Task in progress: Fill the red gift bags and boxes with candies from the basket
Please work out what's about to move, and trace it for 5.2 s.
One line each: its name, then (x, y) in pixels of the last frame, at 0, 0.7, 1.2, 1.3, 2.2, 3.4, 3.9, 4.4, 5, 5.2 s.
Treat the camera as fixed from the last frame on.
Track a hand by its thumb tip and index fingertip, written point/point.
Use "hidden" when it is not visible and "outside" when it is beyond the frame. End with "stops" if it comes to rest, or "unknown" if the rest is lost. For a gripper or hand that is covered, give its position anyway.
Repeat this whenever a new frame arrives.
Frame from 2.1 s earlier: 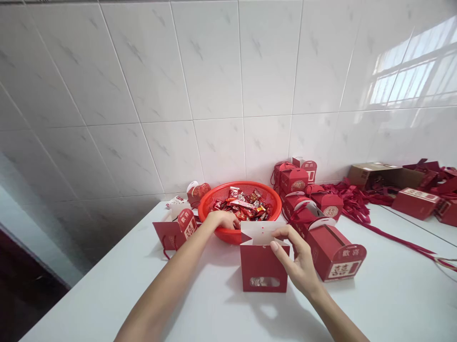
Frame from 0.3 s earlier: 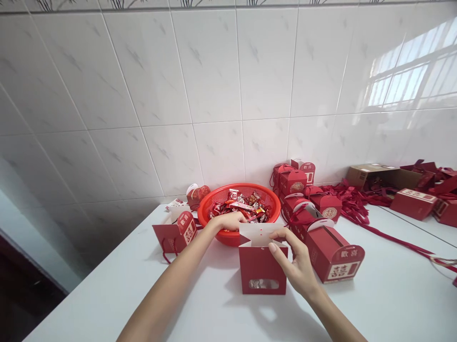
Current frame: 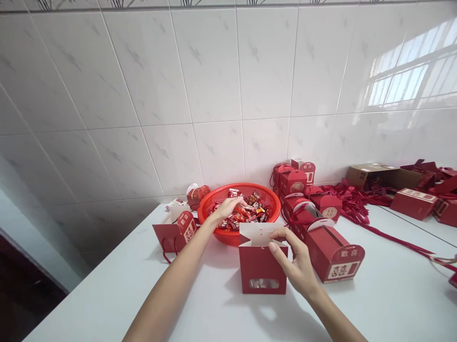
red gift bag with window: (263, 265) (262, 264) (263, 264) (263, 265) (264, 263) (266, 262) (371, 224) (349, 229) stops
red gift box with cord handles: (176, 234) (176, 234) (176, 234) (176, 234) (176, 234) (176, 234) (171, 236) (179, 241) (249, 292) (251, 290)
right hand: (272, 241)/(271, 241) (273, 242)/(271, 241) (272, 241)/(271, 240) (272, 241)/(271, 241) (273, 241)/(272, 241) (276, 235)/(273, 240) (390, 206)/(398, 218) (355, 207)/(372, 205) (262, 241)/(254, 240) (265, 250)/(272, 263)

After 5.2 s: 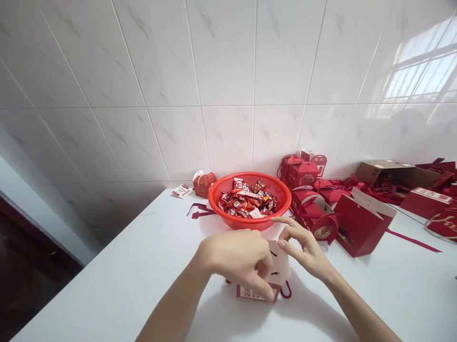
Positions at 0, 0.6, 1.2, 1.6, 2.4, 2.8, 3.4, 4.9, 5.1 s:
red gift box with cord handles: (261, 276) (254, 271) (255, 262) (257, 261) (256, 259) (252, 258) (251, 258) (263, 256) (273, 257)
left hand: (265, 293)/(255, 290) (255, 304)/(276, 254) (265, 212)/(269, 209) unknown
right hand: (277, 239)/(283, 251) (274, 252)/(268, 249) (274, 242)/(270, 244) (271, 246)/(267, 250) (270, 247)/(266, 250) (270, 247)/(265, 251) (269, 249)/(264, 250) (276, 243)/(270, 242) (282, 231)/(273, 230)

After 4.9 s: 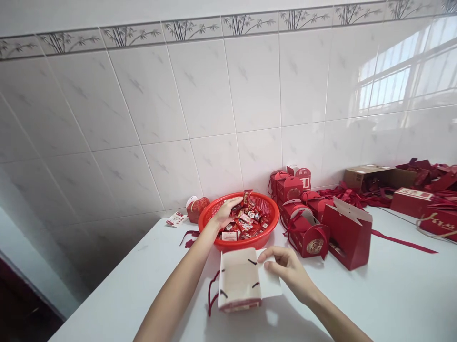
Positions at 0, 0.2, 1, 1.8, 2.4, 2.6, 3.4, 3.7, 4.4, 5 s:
dark red wrapped candy: (246, 199) (247, 195) (246, 242) hidden hidden hidden hidden hidden hidden hidden
small red and white wrapped candy: hidden hidden hidden hidden hidden hidden (227, 211) (227, 211) (257, 235) (266, 245)
left hand: (246, 199)/(247, 202) (245, 196)/(246, 203) (254, 230)/(250, 244) (228, 217)/(231, 216) (224, 229)/(227, 223) (221, 233)/(224, 227) (231, 219)/(234, 207) (231, 219)/(234, 207) (256, 244)/(255, 238) (261, 251)/(271, 231)
right hand: (262, 265)/(258, 265) (266, 251)/(261, 251) (266, 251)/(262, 246) (266, 253)/(262, 249) (266, 253)/(262, 250) (265, 253)/(262, 252) (265, 255)/(261, 253) (265, 255)/(261, 253) (269, 245)/(263, 250) (273, 248)/(275, 259)

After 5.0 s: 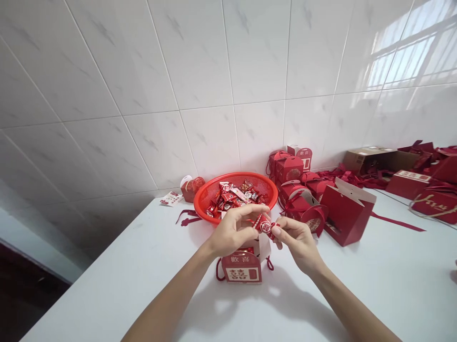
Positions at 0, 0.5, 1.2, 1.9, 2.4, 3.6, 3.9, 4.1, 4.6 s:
small red and white wrapped candy: (265, 225) (264, 227) (265, 230) (266, 230) (270, 223) (268, 223) (267, 224) (252, 225) hidden
left hand: (260, 231)/(271, 212) (269, 231)/(270, 221) (267, 232)/(270, 224) (272, 236)/(268, 226) (274, 232)/(269, 238) (263, 219)/(258, 233) (260, 221)/(253, 234) (247, 219)/(241, 228) (234, 230)/(231, 232)
right hand: (272, 228)/(274, 239) (271, 230)/(272, 241) (268, 233)/(272, 245) (274, 228)/(272, 241) (276, 222)/(276, 232) (273, 226)/(277, 237) (272, 229)/(275, 240) (271, 230)/(269, 236) (262, 238)/(263, 236)

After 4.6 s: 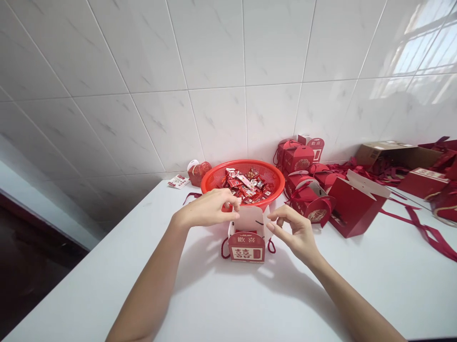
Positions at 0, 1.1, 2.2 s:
red gift box with cord handles: (247, 239) (253, 244) (261, 251)
left hand: (240, 213)/(237, 215) (256, 229)/(251, 229) (261, 240)/(255, 238)
right hand: (268, 222)/(269, 220) (260, 234)/(263, 236) (253, 256)/(271, 221)

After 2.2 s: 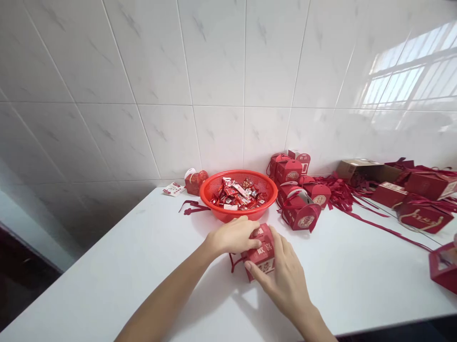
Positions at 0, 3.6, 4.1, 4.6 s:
red gift box with cord handles: (260, 252) (336, 206) stops
right hand: (252, 258)/(268, 226) (264, 253)/(254, 251) (261, 250)/(253, 248) (276, 237)/(250, 227)

